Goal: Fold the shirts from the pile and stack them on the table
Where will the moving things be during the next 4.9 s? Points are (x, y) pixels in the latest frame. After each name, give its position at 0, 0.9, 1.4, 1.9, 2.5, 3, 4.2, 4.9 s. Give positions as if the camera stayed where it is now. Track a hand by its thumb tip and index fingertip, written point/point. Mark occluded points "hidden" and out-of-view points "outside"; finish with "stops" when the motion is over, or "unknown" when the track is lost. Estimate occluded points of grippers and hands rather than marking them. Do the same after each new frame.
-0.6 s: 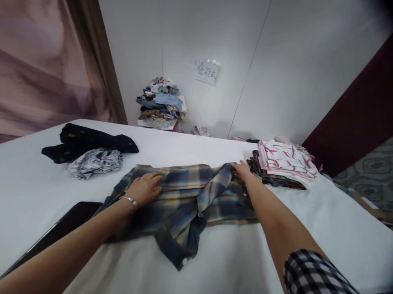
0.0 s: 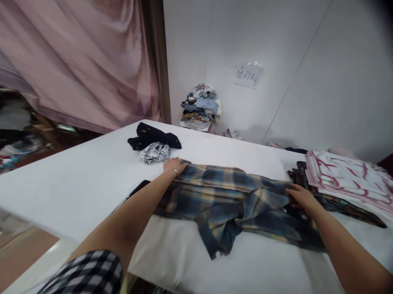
blue and yellow plaid shirt: (228, 202) (216, 194) (227, 200) (229, 205) (227, 205) (225, 203) (221, 196) (219, 196)
left hand: (187, 164)/(180, 163) (222, 223)/(223, 210) (221, 224)/(216, 233) (210, 220)/(221, 227) (232, 252)/(232, 235) (271, 268)/outside (192, 164)/(189, 167) (197, 173)/(193, 167)
right hand: (286, 191)/(286, 185) (293, 193)/(291, 185) (267, 231)/(256, 220) (246, 237)/(246, 209) (256, 238)/(254, 209) (292, 208)/(285, 202) (282, 182)/(278, 180) (244, 187)/(243, 179)

